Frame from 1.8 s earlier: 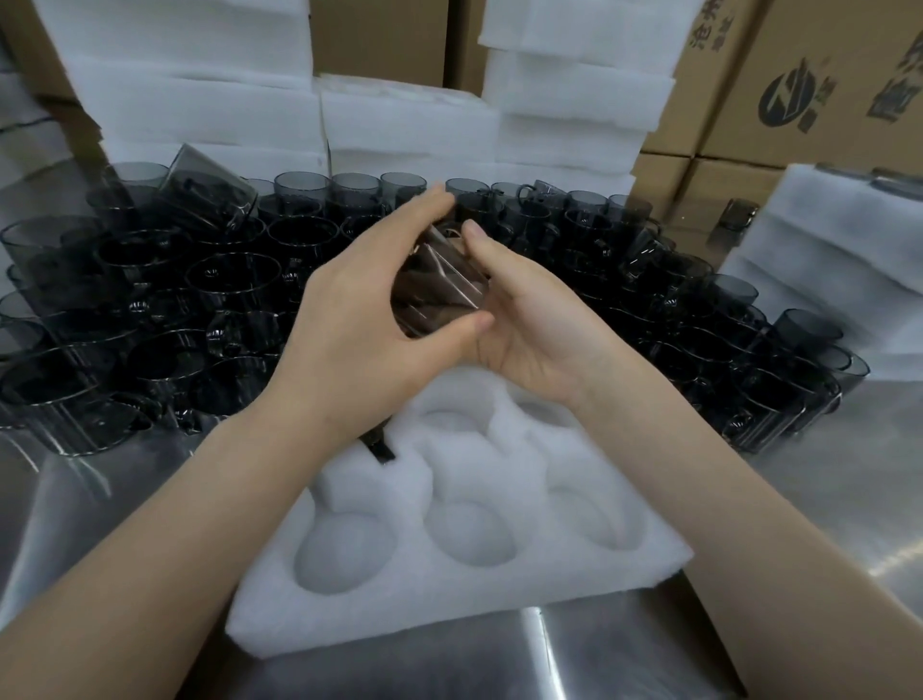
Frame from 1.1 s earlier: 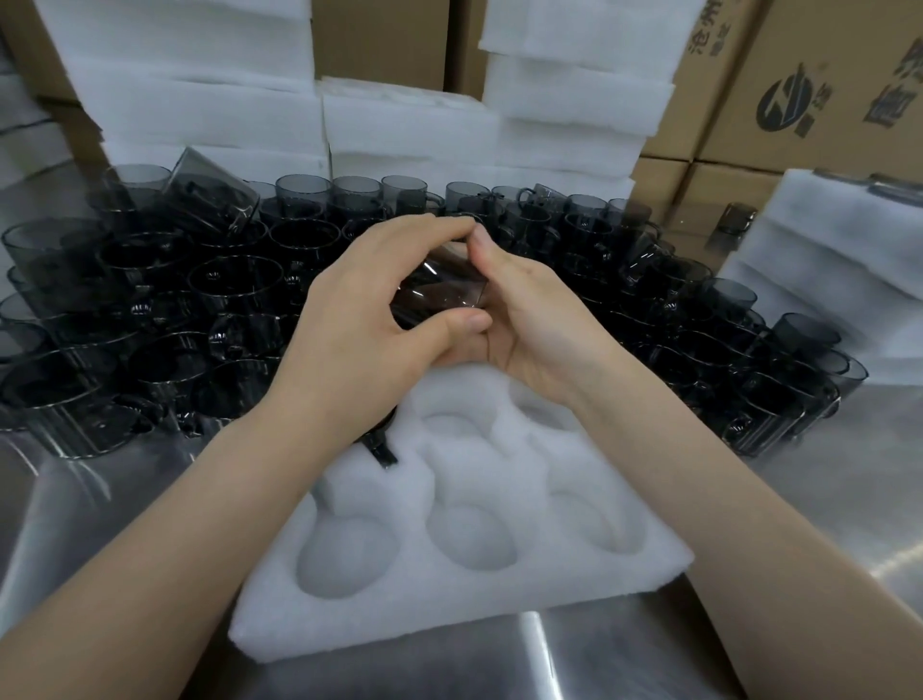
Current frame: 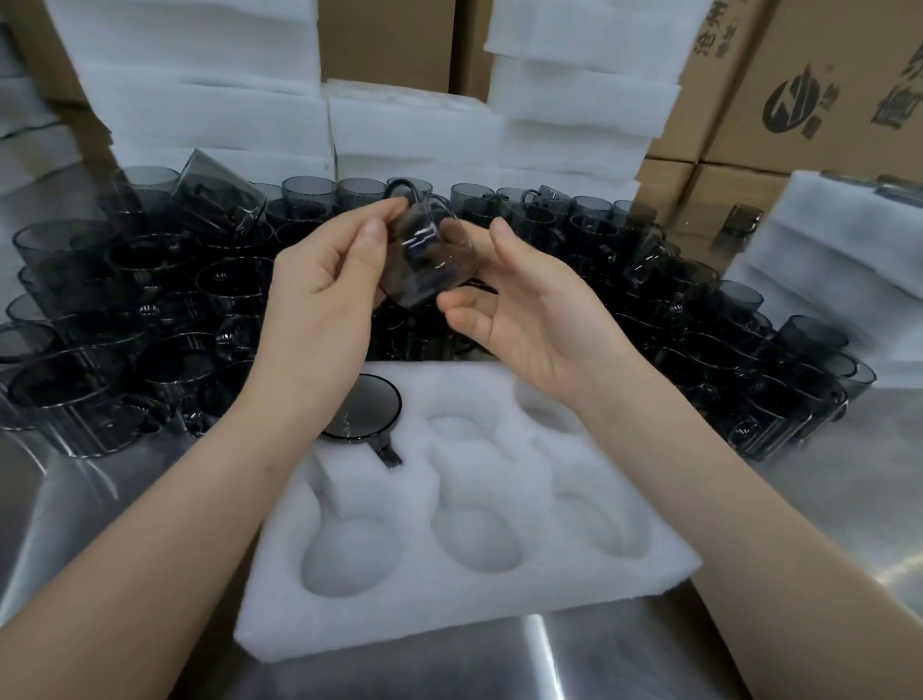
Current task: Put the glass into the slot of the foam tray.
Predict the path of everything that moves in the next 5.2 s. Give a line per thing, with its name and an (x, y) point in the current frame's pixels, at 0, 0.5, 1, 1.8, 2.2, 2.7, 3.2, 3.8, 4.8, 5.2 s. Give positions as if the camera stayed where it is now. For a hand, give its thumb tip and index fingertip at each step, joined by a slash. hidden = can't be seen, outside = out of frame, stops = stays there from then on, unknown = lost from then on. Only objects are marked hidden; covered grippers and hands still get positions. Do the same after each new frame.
smoky glass mug: (427, 253) (464, 276) (469, 341) (468, 394) (447, 410) (460, 404) stops
smoky glass mug: (218, 198) (218, 198) (218, 198) (218, 198) (218, 198) (218, 198) (218, 198) (210, 191) (402, 254) (435, 269)
left hand: (376, 223)/(412, 196) (442, 266)/(441, 224) (477, 304)/(457, 276) (375, 216)/(409, 272) (372, 214)/(409, 272) (324, 204)/(366, 257) (280, 209)/(323, 269) (283, 237)/(309, 274) (435, 288)/(413, 206) (460, 311)/(435, 201)
right hand: (478, 227)/(428, 232) (468, 258)/(455, 226) (475, 316)/(456, 312) (456, 433)/(396, 375) (387, 445)/(373, 353) (453, 301)/(417, 291) (237, 145)/(259, 118) (215, 225)/(186, 141) (396, 274)/(399, 222) (448, 203)/(455, 238)

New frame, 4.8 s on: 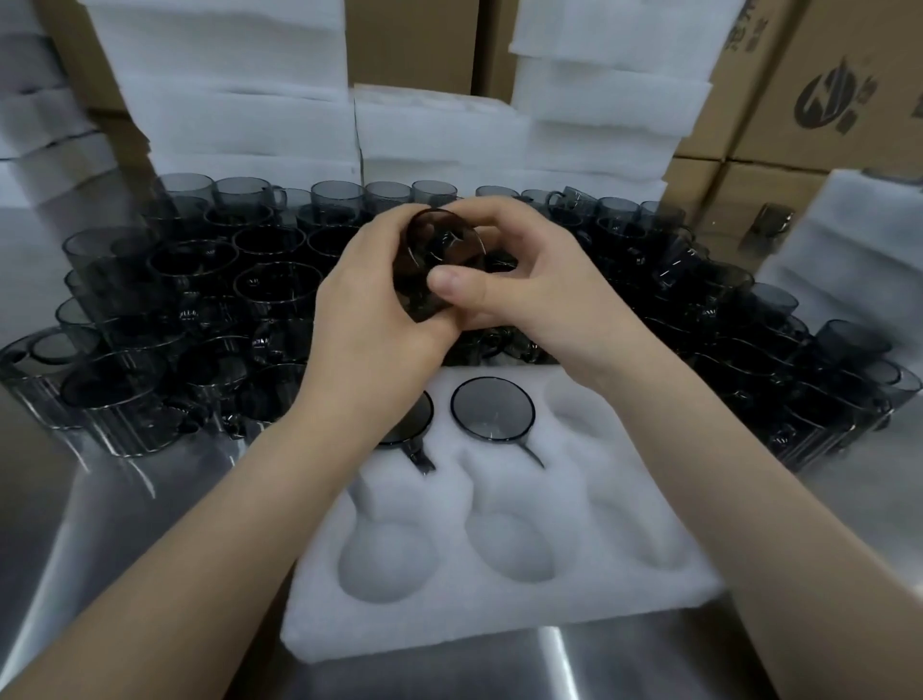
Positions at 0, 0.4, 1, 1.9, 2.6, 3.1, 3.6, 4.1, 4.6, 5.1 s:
smoky glass mug: (437, 260) (470, 276) (455, 267) (421, 246) (472, 301) (446, 264) (477, 277) (478, 293) (473, 280) (482, 295)
left hand: (467, 294)/(447, 212) (492, 317)/(469, 207) (471, 303)/(467, 232) (443, 236)/(432, 217) (502, 303)/(469, 231) (485, 315)/(426, 232) (496, 325)/(471, 205) (507, 341)/(487, 219) (489, 335)/(493, 219) (494, 327)/(477, 211)
right hand: (431, 280)/(433, 228) (482, 209)/(490, 244) (427, 292)/(465, 244) (490, 227)/(476, 272) (512, 195)/(508, 280) (471, 262)/(453, 217) (499, 227)/(476, 232) (479, 227)/(498, 256) (433, 305)/(441, 228) (479, 221)/(437, 255)

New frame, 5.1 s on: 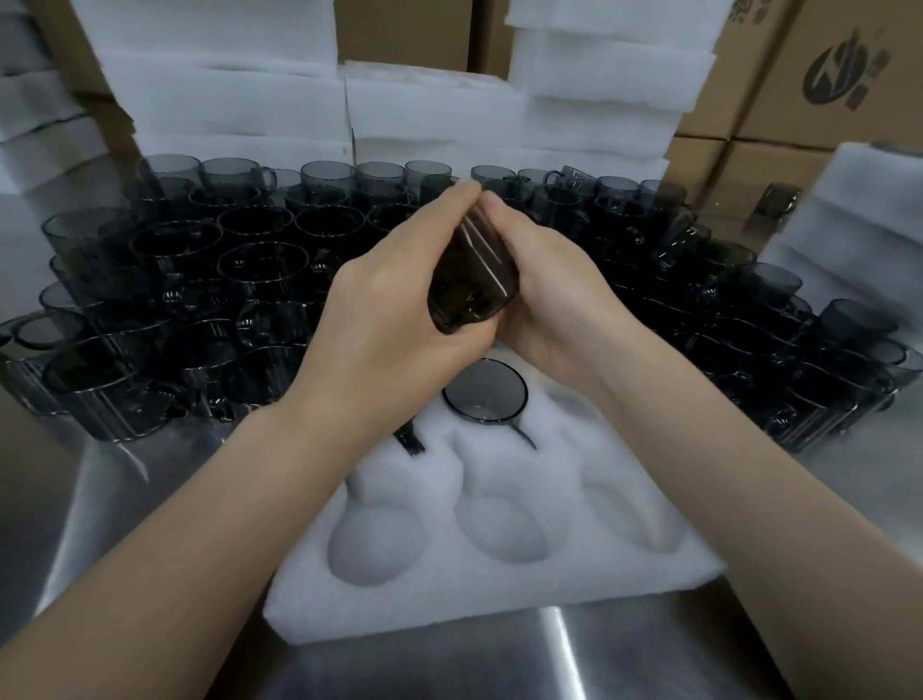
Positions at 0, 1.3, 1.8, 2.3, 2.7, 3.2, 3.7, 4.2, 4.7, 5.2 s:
smoky glass mug: (472, 271) (505, 298) (481, 218) (558, 286) (584, 366) (574, 369) (575, 386) (570, 390) (578, 387) (578, 387)
left hand: (485, 306)/(465, 184) (491, 313)/(532, 191) (487, 269)/(473, 165) (418, 249)/(445, 201) (422, 264)/(467, 248) (431, 272)/(471, 267) (441, 275)/(481, 271) (446, 280)/(481, 277) (418, 270)/(460, 272) (420, 271)/(458, 273)
right hand: (469, 196)/(426, 232) (468, 206)/(402, 244) (495, 174)/(429, 205) (537, 250)/(505, 241) (542, 366)/(541, 341) (548, 391)/(536, 360) (526, 374)/(489, 331) (525, 348)/(481, 320) (535, 260)/(518, 261) (522, 282)/(514, 290)

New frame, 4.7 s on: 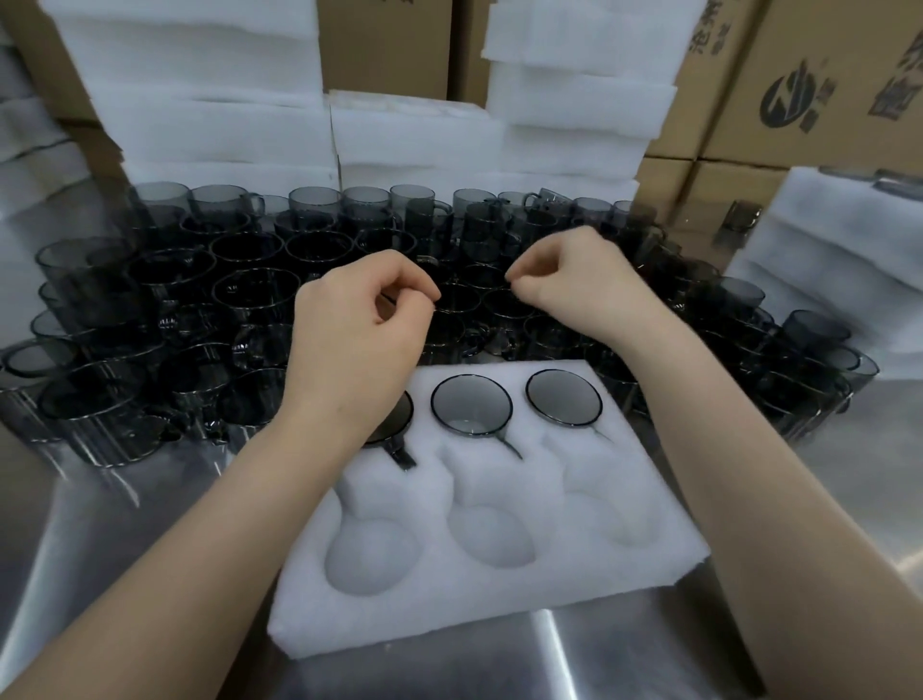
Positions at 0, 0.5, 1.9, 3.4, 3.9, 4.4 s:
smoky glass mug: (509, 320) (510, 320) (448, 284) (439, 245) (462, 290) (453, 272)
left hand: (405, 294)/(445, 295) (407, 295)/(443, 296) (489, 318)/(454, 221) (469, 281)/(407, 204) (486, 342)/(463, 230) (484, 315)/(453, 231)
right hand: (516, 280)/(499, 281) (504, 300)/(496, 308) (443, 216)/(445, 256) (483, 207)/(423, 221) (463, 224)/(476, 252) (445, 262)/(441, 229)

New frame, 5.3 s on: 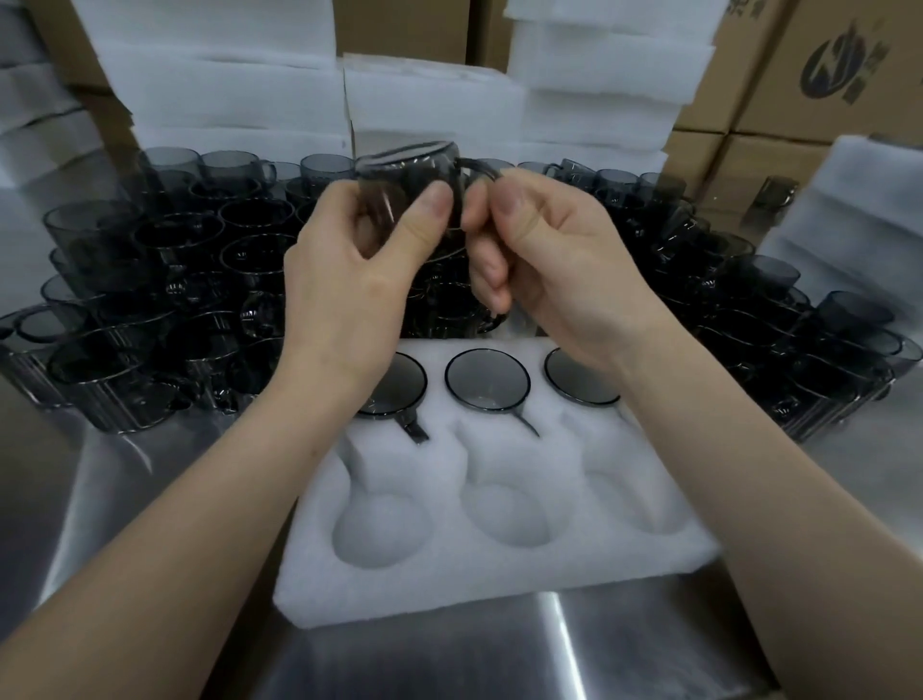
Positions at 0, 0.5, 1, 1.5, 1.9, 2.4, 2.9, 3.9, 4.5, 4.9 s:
smoky glass mug: (411, 195) (439, 217) (466, 208) (450, 234) (491, 234) (471, 233) (506, 255) (472, 234) (460, 209) (392, 453)
left hand: (448, 185)/(419, 203) (466, 211)/(448, 216) (459, 217)/(441, 164) (498, 260)/(475, 154) (495, 306)/(488, 168) (500, 281)/(455, 162) (500, 316)/(498, 203) (527, 279)/(469, 166) (413, 177)/(429, 171) (334, 157)/(398, 209)
right hand: (488, 188)/(466, 232) (518, 144)/(497, 238) (484, 164)/(422, 195) (474, 187)/(453, 159) (495, 169)/(432, 197) (494, 173)/(447, 204) (485, 199)/(457, 213) (492, 178)/(437, 208) (473, 179)/(445, 160) (331, 487)/(315, 413)

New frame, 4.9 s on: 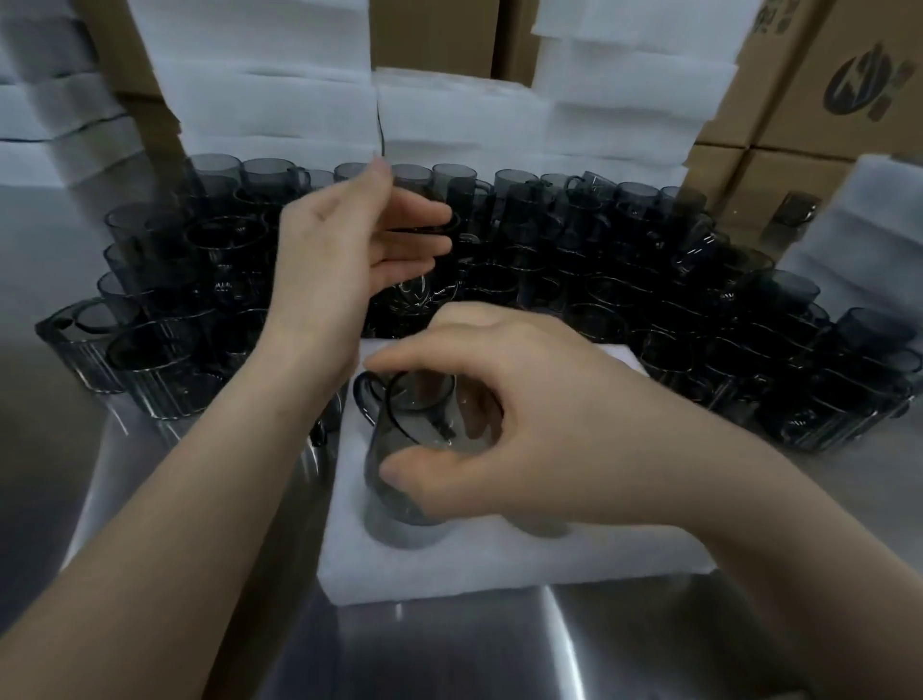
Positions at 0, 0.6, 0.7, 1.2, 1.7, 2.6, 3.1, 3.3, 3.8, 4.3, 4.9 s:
smoky glass mug: (425, 445) (384, 488) (393, 499) (411, 492) stops
smoky glass mug: hidden (432, 228) (432, 228) (432, 228) (428, 234) (463, 239) (477, 262) (479, 261) (468, 254) (451, 224) (465, 237)
left hand: (378, 170)/(435, 218) (469, 245)/(498, 298) (465, 244)/(493, 296) (450, 240)/(459, 300) (491, 283)/(476, 340) (529, 294)/(468, 182) (518, 307)/(484, 206) (526, 303)/(495, 204) (510, 294)/(472, 188) (514, 252)/(442, 167) (501, 279)/(468, 193)
right hand: (375, 471)/(359, 404) (340, 494)/(373, 429) (326, 529)/(354, 387) (533, 183)/(507, 197) (436, 243)/(431, 181) (478, 228)/(461, 177) (443, 256)/(496, 229) (477, 200)/(501, 227) (448, 287)/(486, 226) (501, 190)/(443, 217) (482, 259)/(477, 179)

